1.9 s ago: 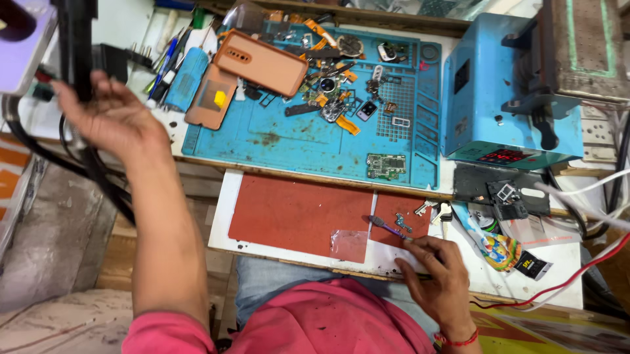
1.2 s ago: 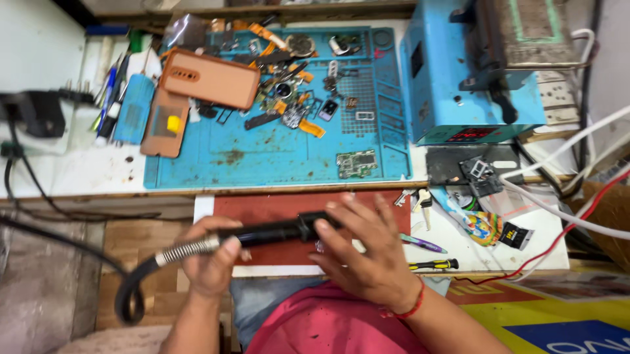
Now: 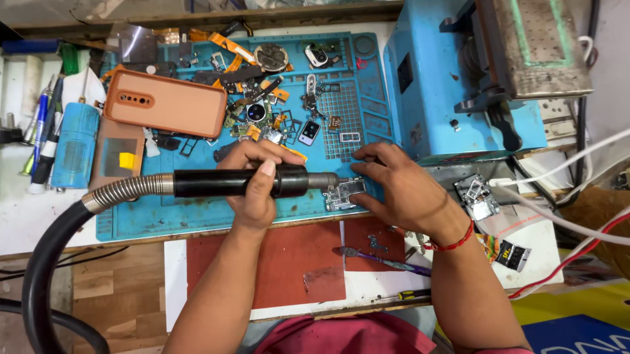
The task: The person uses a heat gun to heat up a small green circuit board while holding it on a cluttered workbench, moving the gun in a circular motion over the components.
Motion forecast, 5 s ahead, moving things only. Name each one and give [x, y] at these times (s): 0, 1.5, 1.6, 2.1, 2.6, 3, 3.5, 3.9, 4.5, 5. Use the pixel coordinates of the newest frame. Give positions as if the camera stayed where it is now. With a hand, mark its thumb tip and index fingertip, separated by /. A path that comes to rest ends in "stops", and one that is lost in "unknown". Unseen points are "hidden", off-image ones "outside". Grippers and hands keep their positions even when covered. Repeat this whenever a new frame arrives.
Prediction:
small green circuit board: [345, 194] [334, 183] [334, 184] [331, 185] [334, 183] [335, 189] [335, 189] [335, 189] [334, 189] [335, 183]
left hand: [268, 160]/[274, 162] [284, 159]/[285, 161] [287, 164]/[289, 162] [274, 165]/[279, 167] [276, 160]/[281, 163] [281, 163]/[285, 167] [280, 162]/[282, 166] [287, 162]/[288, 167] [281, 165]/[282, 167] [287, 170]/[289, 170]

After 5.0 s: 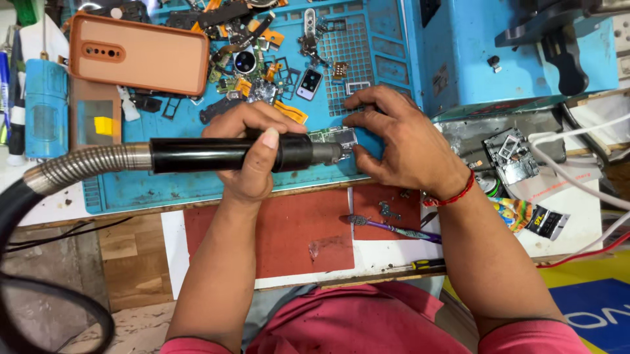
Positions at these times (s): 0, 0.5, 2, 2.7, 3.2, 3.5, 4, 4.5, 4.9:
black heat gun with hose: [240, 154] [239, 157] [227, 152] [249, 149] [265, 150] [264, 151] [257, 149] [263, 151] [266, 148]
small green circuit board: [333, 145] [334, 148] [337, 150] [355, 160] [366, 157] [366, 152] [366, 152] [361, 159] [361, 159]
left hand: [271, 133]/[276, 132] [269, 133]/[273, 134] [253, 125]/[260, 129] [278, 136]/[282, 137] [294, 134]/[297, 135] [293, 137]/[298, 137] [285, 134]/[292, 134] [290, 136]/[295, 136] [291, 128]/[297, 131]
right hand: [359, 154]/[348, 125] [360, 154]/[349, 126] [366, 157]/[356, 129] [384, 176]/[381, 145] [396, 172]/[393, 142] [389, 171]/[397, 132] [386, 170]/[392, 131] [385, 176]/[387, 141] [383, 174]/[388, 142]

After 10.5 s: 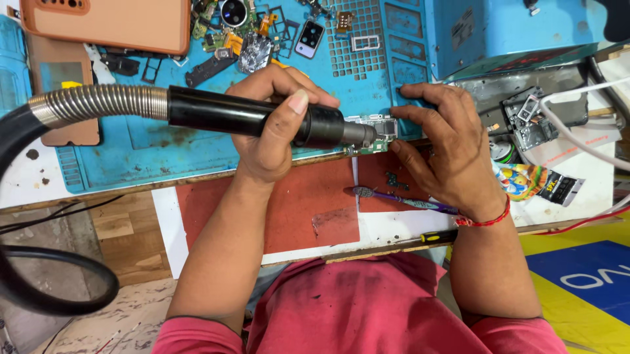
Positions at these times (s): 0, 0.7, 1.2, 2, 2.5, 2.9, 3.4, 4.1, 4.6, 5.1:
black heat gun with hose: [266, 119] [268, 124] [269, 125] [259, 123] [256, 113] [271, 129] [258, 131] [262, 120] [213, 160] [185, 265]
small green circuit board: [371, 135] [372, 135] [373, 135] [373, 134] [370, 136] [373, 136] [363, 137] [375, 135] [365, 148] [300, 206]
small clear plastic bag: [335, 223] [335, 223] [335, 223] [335, 223] [335, 223] [335, 223] [335, 223] [335, 223] [335, 223] [352, 215]
left hand: [296, 96]/[305, 101] [303, 103]/[308, 107] [302, 105]/[307, 106] [292, 102]/[299, 106] [281, 92]/[291, 95] [307, 107]/[312, 107] [301, 109]/[305, 113] [290, 101]/[296, 102] [216, 138]/[236, 127] [188, 247]/[201, 232]
right hand: [394, 144]/[398, 111] [395, 146]/[400, 111] [397, 148]/[400, 113] [396, 148]/[399, 112] [396, 150]/[397, 115] [406, 145]/[408, 112] [393, 144]/[395, 117] [395, 147]/[398, 111] [387, 156]/[396, 129] [328, 203]/[318, 178]

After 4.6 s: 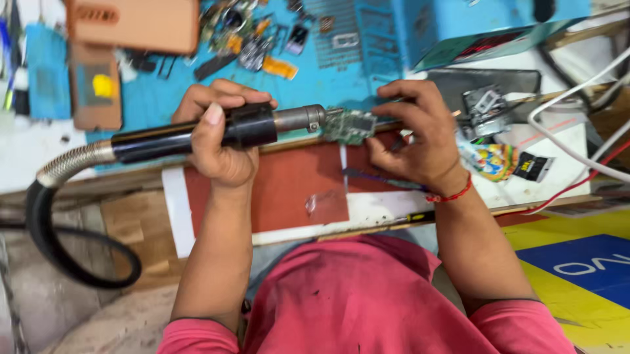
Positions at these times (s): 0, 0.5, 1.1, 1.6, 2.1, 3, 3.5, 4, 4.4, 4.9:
black heat gun with hose: [212, 133] [187, 233] [200, 216] [197, 201] [206, 200] [211, 206] [212, 209] [221, 207] [209, 200] [211, 198]
small green circuit board: [348, 126] [292, 182] [291, 173] [291, 173] [292, 177] [289, 183] [286, 182] [287, 175] [289, 176] [293, 174]
small clear plastic bag: [326, 204] [344, 194] [364, 184] [411, 152] stops
purple toothbrush: [392, 182] [392, 182] [392, 182] [392, 182] [398, 166] [414, 164] stops
left hand: [214, 112]/[231, 105] [190, 217]/[202, 205] [207, 191]/[216, 184] [204, 187]/[215, 176] [212, 185]/[223, 179] [220, 185]/[232, 181] [218, 189]/[230, 184] [230, 189]/[240, 182] [219, 185]/[230, 179] [219, 184]/[228, 177]
right hand: [371, 136]/[377, 109] [319, 182]/[308, 157] [357, 190]/[364, 177] [339, 191]/[340, 168] [321, 185]/[304, 152] [317, 183]/[305, 157] [321, 182]/[304, 156] [318, 177]/[306, 153] stops

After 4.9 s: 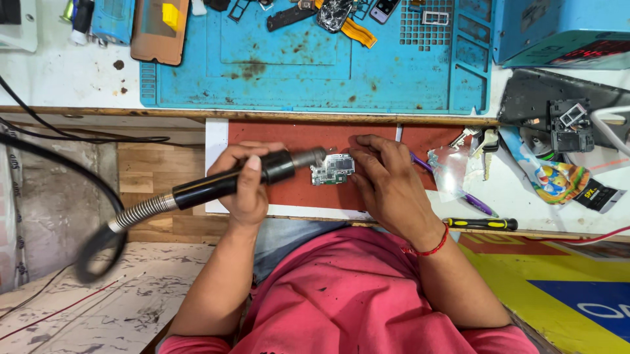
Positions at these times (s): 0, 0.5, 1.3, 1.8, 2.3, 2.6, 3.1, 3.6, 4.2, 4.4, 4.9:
black heat gun with hose: [246, 176] [249, 180] [248, 185] [253, 191] [250, 186] [258, 185] [245, 180] [241, 177] [248, 186] [243, 182] [252, 189]
left hand: [258, 164]/[266, 158] [262, 161]/[271, 157] [260, 169]/[268, 163] [265, 176]/[275, 172] [264, 172]/[272, 168] [271, 171]/[278, 166] [261, 165]/[268, 160] [254, 163]/[262, 157] [265, 169]/[271, 163] [259, 162]/[266, 159] [270, 172]/[276, 167]

